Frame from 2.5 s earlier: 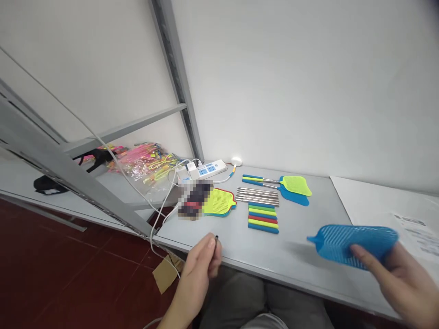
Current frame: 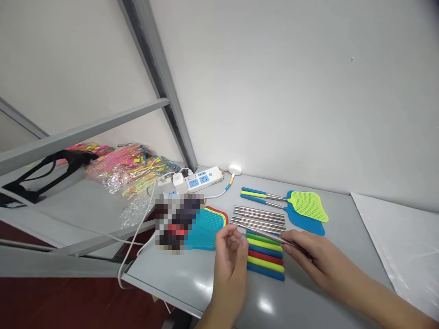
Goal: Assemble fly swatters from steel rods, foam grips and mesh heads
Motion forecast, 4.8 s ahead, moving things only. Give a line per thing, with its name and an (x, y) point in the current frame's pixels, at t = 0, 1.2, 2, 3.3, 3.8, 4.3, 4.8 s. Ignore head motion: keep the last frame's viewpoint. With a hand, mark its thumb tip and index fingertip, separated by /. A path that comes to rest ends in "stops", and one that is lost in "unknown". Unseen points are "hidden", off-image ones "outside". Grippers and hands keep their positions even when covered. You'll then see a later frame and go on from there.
steel rod: (264, 236) (256, 207) hidden hidden hidden hidden hidden
lime green mesh swatter head: (309, 205) (309, 205) (309, 205) (313, 201) (399, 245) outside outside
lime green foam grip: (253, 194) (253, 194) (253, 194) (253, 194) (293, 214) outside outside
steel rod: (276, 198) (276, 198) (276, 198) (272, 198) (320, 224) outside outside
left hand: (241, 240)/(238, 231) (227, 234)/(229, 216) (272, 227)/(265, 206) (284, 229)/(276, 209) (293, 235)/(290, 218) outside outside
right hand: (286, 246)/(280, 251) (269, 203)/(263, 208) (288, 224)/(285, 212) (275, 195)/(275, 198) (321, 229)/(316, 228) outside outside

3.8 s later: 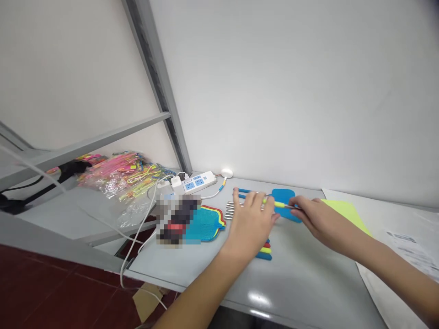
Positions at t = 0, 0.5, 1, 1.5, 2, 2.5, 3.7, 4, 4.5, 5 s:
lime green mesh swatter head: (348, 218) outside outside (401, 271) (389, 266) (380, 264) (314, 277) (350, 318) (298, 260) (280, 253)
lime green foam grip: (276, 204) outside (233, 300) (263, 275) (260, 259) (256, 259) stops
steel rod: (295, 208) outside (415, 235) (311, 264) (310, 266) (303, 266) (351, 226) (336, 226) (344, 212) (309, 207)
left hand: (274, 214)/(272, 203) outside (252, 294)/(249, 315) (260, 281)/(260, 279) (249, 262)/(249, 257) (254, 279)/(257, 279) (246, 262)/(245, 239) (246, 263)/(245, 239) (245, 262)/(244, 239) (248, 266)/(244, 237)
right hand: (294, 210)/(292, 211) outside (413, 246)/(395, 244) (331, 263)/(318, 258) (328, 265)/(316, 259) (322, 268)/(309, 258) (321, 235)/(324, 245) (327, 248)/(347, 272) (304, 233)/(304, 243) (282, 227)/(282, 236)

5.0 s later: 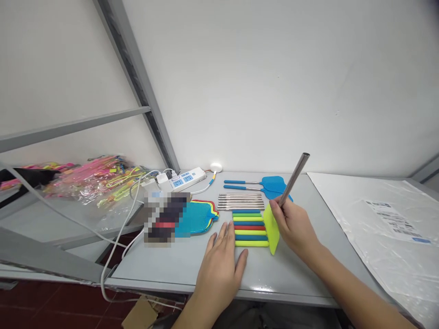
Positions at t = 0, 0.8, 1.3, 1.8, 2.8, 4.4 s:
lime green mesh swatter head: (272, 227) (286, 228) (270, 223) outside (222, 306) outside
steel rod: (294, 179) (336, 182) (390, 230) (319, 280) outside outside
left hand: (243, 251)/(237, 223) (242, 252)/(237, 223) (251, 211)/(253, 199) (186, 303)/(167, 271) unknown
right hand: (272, 202)/(273, 212) (296, 200)/(294, 210) (311, 221)/(311, 219) (251, 285)/(270, 289) (277, 328)/(286, 309) outside

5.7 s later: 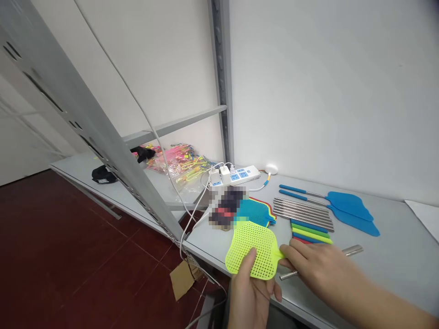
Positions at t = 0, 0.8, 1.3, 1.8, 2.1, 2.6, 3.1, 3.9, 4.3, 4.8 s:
lime green mesh swatter head: (253, 250) (257, 214) (256, 216) (264, 220) (263, 219) (254, 217) (253, 219) (252, 216) (255, 212) (255, 212)
steel rod: (326, 261) (285, 220) (275, 203) (261, 202) (261, 202) (260, 210) (256, 211) (283, 208) (288, 238) (311, 210)
left hand: (256, 248)/(261, 251) (251, 227)/(247, 211) (254, 231)/(252, 216) (259, 235)/(258, 218) (258, 233)/(256, 219) (251, 230)/(250, 219) (248, 230)/(248, 216) (250, 230)/(250, 215) (260, 231)/(267, 245) (295, 218)/(296, 226)
right hand: (288, 258)/(287, 263) (282, 217)/(275, 216) (264, 203)/(268, 204) (255, 202)/(258, 205) (255, 202)/(258, 203) (251, 210)/(250, 209) (245, 212)/(252, 212) (265, 210)/(266, 209) (294, 244)/(298, 247) (330, 215)/(316, 215)

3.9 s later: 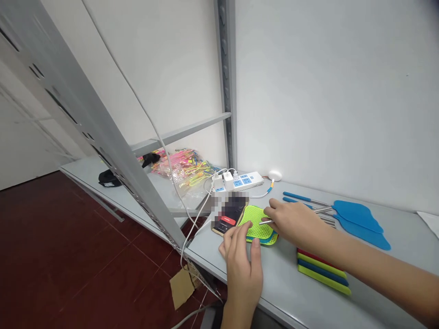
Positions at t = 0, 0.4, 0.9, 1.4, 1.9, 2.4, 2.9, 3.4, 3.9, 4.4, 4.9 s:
steel rod: (288, 218) (293, 250) (317, 221) (301, 205) stops
blue mesh swatter head: (357, 215) (357, 215) (357, 215) (357, 215) (357, 215) (359, 206) (430, 207) outside outside outside outside
blue foam grip: (297, 196) (297, 196) (297, 196) (297, 196) (297, 196) (296, 193) (320, 193) (420, 318) (408, 259) (352, 235) (334, 287)
steel rod: (322, 204) (322, 204) (322, 204) (322, 202) (322, 201) (322, 200) (359, 198) outside outside outside (396, 281)
left hand: (254, 239)/(254, 224) (265, 242)/(272, 257) (301, 229)/(302, 238) (317, 255)/(316, 263) (315, 255)/(316, 263) (312, 251)/(317, 264) (307, 247)/(313, 246) (416, 327)/(409, 322) outside/(405, 281) (361, 228)/(346, 234) (321, 287)/(326, 290)
right hand: (269, 219)/(271, 218) (300, 257)/(304, 260) (337, 226)/(323, 226) (308, 203)/(301, 205) (310, 203)/(304, 210) (311, 197)/(310, 197) (349, 198)/(344, 200) outside outside/(437, 288) outside (427, 286)/(414, 276)

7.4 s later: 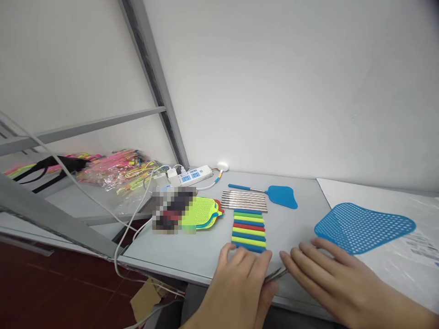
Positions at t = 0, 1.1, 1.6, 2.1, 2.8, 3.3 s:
blue mesh swatter head: (364, 228) (326, 303) (336, 327) (327, 280) (196, 219) (203, 213)
steel rod: (277, 273) (222, 280) (219, 287) (218, 274) (183, 272) (161, 260)
left hand: (271, 286)/(272, 267) (260, 282)/(263, 279) (259, 298)/(265, 312) (237, 295)/(236, 278) (191, 228)/(195, 238) (146, 229)/(149, 239)
right hand: (314, 283)/(284, 263) (333, 303)/(326, 301) (318, 324)/(297, 319) (349, 302)/(344, 290) (199, 233)/(199, 201) (200, 229)/(208, 200)

